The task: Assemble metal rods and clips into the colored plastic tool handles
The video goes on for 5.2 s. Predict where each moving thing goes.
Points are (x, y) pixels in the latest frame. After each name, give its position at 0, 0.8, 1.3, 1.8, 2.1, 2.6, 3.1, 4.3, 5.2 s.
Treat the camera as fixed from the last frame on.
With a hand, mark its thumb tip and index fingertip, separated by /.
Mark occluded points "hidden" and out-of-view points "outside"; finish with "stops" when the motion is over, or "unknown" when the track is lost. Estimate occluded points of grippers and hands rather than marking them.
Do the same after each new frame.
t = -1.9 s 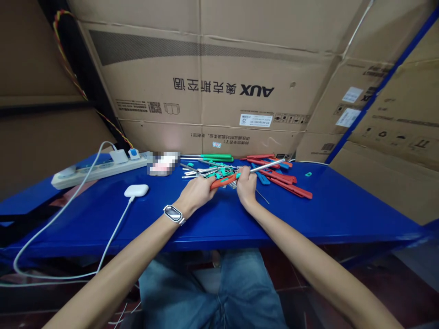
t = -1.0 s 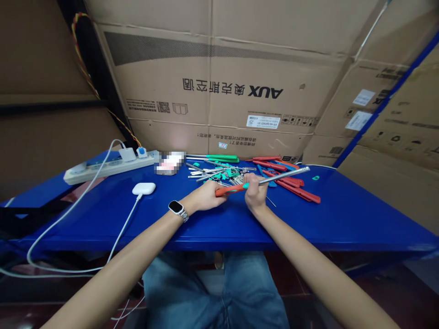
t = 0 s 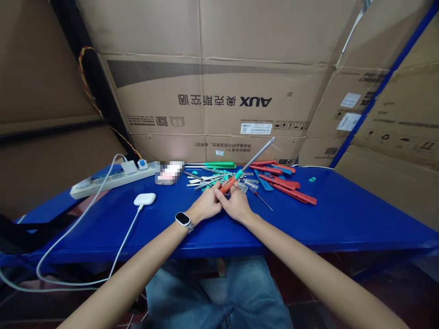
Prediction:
orange long-neck lighter: (238, 175) (219, 182) (210, 198) (209, 206) (209, 206) (198, 212) stops
small screwdriver with translucent red handle: (261, 197) (261, 197) (258, 192) (256, 188) (255, 186) (232, 173) (211, 180) (230, 177) (226, 180)
left hand: (222, 200)/(225, 194) (222, 170)/(218, 177) (204, 190)/(195, 206) (232, 212)/(232, 204) (234, 203)/(231, 207) (213, 187)/(212, 195) (199, 181)/(200, 189) (216, 193)/(215, 195) (215, 195)/(216, 197)
right hand: (216, 190)/(220, 192) (219, 201)/(225, 198) (233, 206)/(232, 201) (245, 197)/(242, 190) (251, 191)/(254, 191) (229, 170)/(235, 168) (212, 176)/(214, 179) (228, 171)/(230, 176) (223, 175)/(227, 180)

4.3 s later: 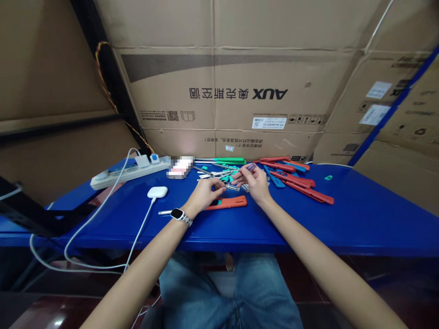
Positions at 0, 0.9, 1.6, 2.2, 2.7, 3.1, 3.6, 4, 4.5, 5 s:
small screwdriver with translucent red handle: (244, 172) (240, 174) (252, 176) stops
left hand: (226, 188)/(225, 190) (225, 190)/(226, 192) (245, 205)/(243, 199) (244, 205)/(241, 200) (244, 206)/(242, 199) (238, 181)/(239, 177) (254, 167)/(252, 170) (253, 165)/(254, 165) (249, 165)/(249, 165) (252, 166)/(253, 166)
right hand: (240, 166)/(241, 171) (235, 170)/(238, 175) (244, 171)/(249, 179) (240, 173)/(246, 180) (239, 175)/(244, 181) (238, 175)/(243, 183) (237, 176)/(241, 185) (239, 177)/(242, 178) stops

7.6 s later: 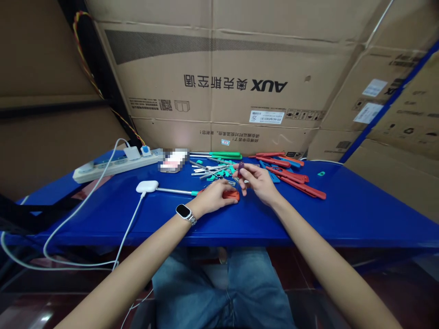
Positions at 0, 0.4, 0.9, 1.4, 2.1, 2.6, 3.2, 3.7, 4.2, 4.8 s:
orange long-neck lighter: (200, 194) (200, 193) (199, 194) (199, 194) (200, 194) (200, 194) (205, 193) (216, 180) (221, 147) (214, 149)
small screwdriver with translucent red handle: (238, 172) (241, 169) (243, 171) (242, 173) (243, 172) (255, 176) (256, 199) stops
left hand: (238, 202)/(239, 194) (238, 202)/(238, 193) (238, 202)/(238, 193) (237, 201)/(237, 194) (237, 201)/(238, 193) (238, 200)/(237, 193) (230, 200)/(233, 187) (240, 185)/(243, 179) (221, 151)/(225, 149) (218, 153)/(221, 149)
right hand: (240, 170)/(238, 169) (240, 170)/(241, 167) (240, 169)/(245, 169) (238, 168)/(248, 170) (238, 177)/(243, 176) (246, 168)/(256, 177) (252, 184)/(259, 192) (236, 183)/(235, 177) (237, 149)/(240, 149) (227, 150)/(228, 147)

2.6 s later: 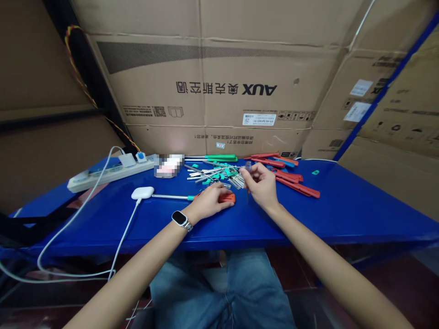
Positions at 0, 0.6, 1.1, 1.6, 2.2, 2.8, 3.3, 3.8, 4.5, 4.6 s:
orange long-neck lighter: (196, 198) (201, 197) (211, 184) (216, 151) (210, 153) stops
small screwdriver with translucent red handle: (248, 179) (252, 201) stops
red handle half-shell with trigger guard: (294, 186) (294, 186) (294, 186) (294, 186) (294, 186) (294, 186) (286, 179) (280, 173) (225, 186) (218, 191)
red handle half-shell: hidden hidden hidden hidden hidden hidden hidden (277, 171) (226, 185) (219, 189)
left hand: (234, 203)/(233, 196) (227, 203)/(229, 190) (235, 188)/(238, 181) (217, 155)/(221, 153) (214, 157)/(217, 152) (219, 164)/(220, 160) (226, 165)/(227, 166) (273, 175)/(274, 168) (223, 187)/(222, 185) (216, 190)/(217, 187)
right hand: (240, 172)/(250, 179) (248, 186)/(255, 194) (231, 186)/(231, 180) (232, 152)/(235, 152) (222, 153)/(224, 150) unknown

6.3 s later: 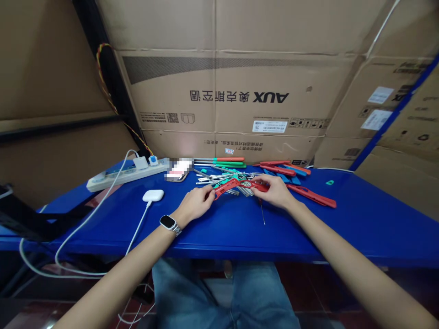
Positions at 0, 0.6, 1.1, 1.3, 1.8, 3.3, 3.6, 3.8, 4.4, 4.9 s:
red handle half-shell with trigger guard: (224, 188) (231, 206) stops
red handle half-shell: (258, 186) (248, 171) (233, 166) (240, 170) stops
metal rod with attached wire and fitting: hidden hidden (208, 169) (205, 170) (207, 169) (188, 193) (188, 195) (188, 196) (191, 200) (191, 200)
left hand: (213, 192)/(210, 201) (223, 200)/(218, 208) (201, 177)/(209, 177) (201, 175)/(207, 174) (214, 168)/(214, 167) (211, 190)/(204, 199) (209, 193)/(203, 202) (209, 193)/(202, 202) (215, 196)/(215, 197) (226, 208)/(226, 207)
right hand: (252, 189)/(250, 183) (250, 170)/(251, 170) (235, 169)/(234, 167) (232, 172)/(230, 170) (231, 187)/(231, 185) (237, 194)/(232, 191) (235, 213)/(232, 209) (235, 208)/(231, 208) stops

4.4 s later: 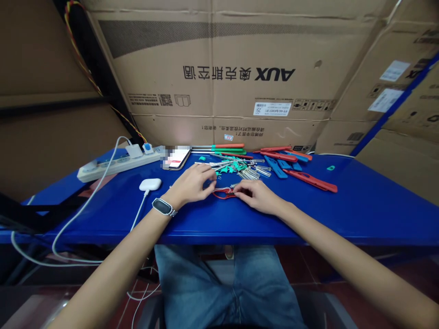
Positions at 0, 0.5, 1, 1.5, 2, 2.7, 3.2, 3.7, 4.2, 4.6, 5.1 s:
left hand: (215, 183)/(215, 184) (227, 195)/(227, 194) (227, 194)/(224, 195) (228, 194)/(225, 199) (232, 198)/(232, 198) (230, 189)/(233, 182) (234, 194)/(235, 189) (234, 196)/(237, 190) (234, 197)/(238, 193) (230, 197)/(231, 181) (223, 189)/(226, 191)
right hand: (236, 193)/(233, 195) (236, 194)/(233, 195) (238, 195)/(233, 197) (243, 200)/(232, 188) (241, 183)/(236, 180) (242, 187)/(238, 185) (244, 190)/(240, 189) (243, 192)/(239, 191) (244, 192)/(237, 191) (242, 190)/(235, 189) (229, 187)/(228, 188)

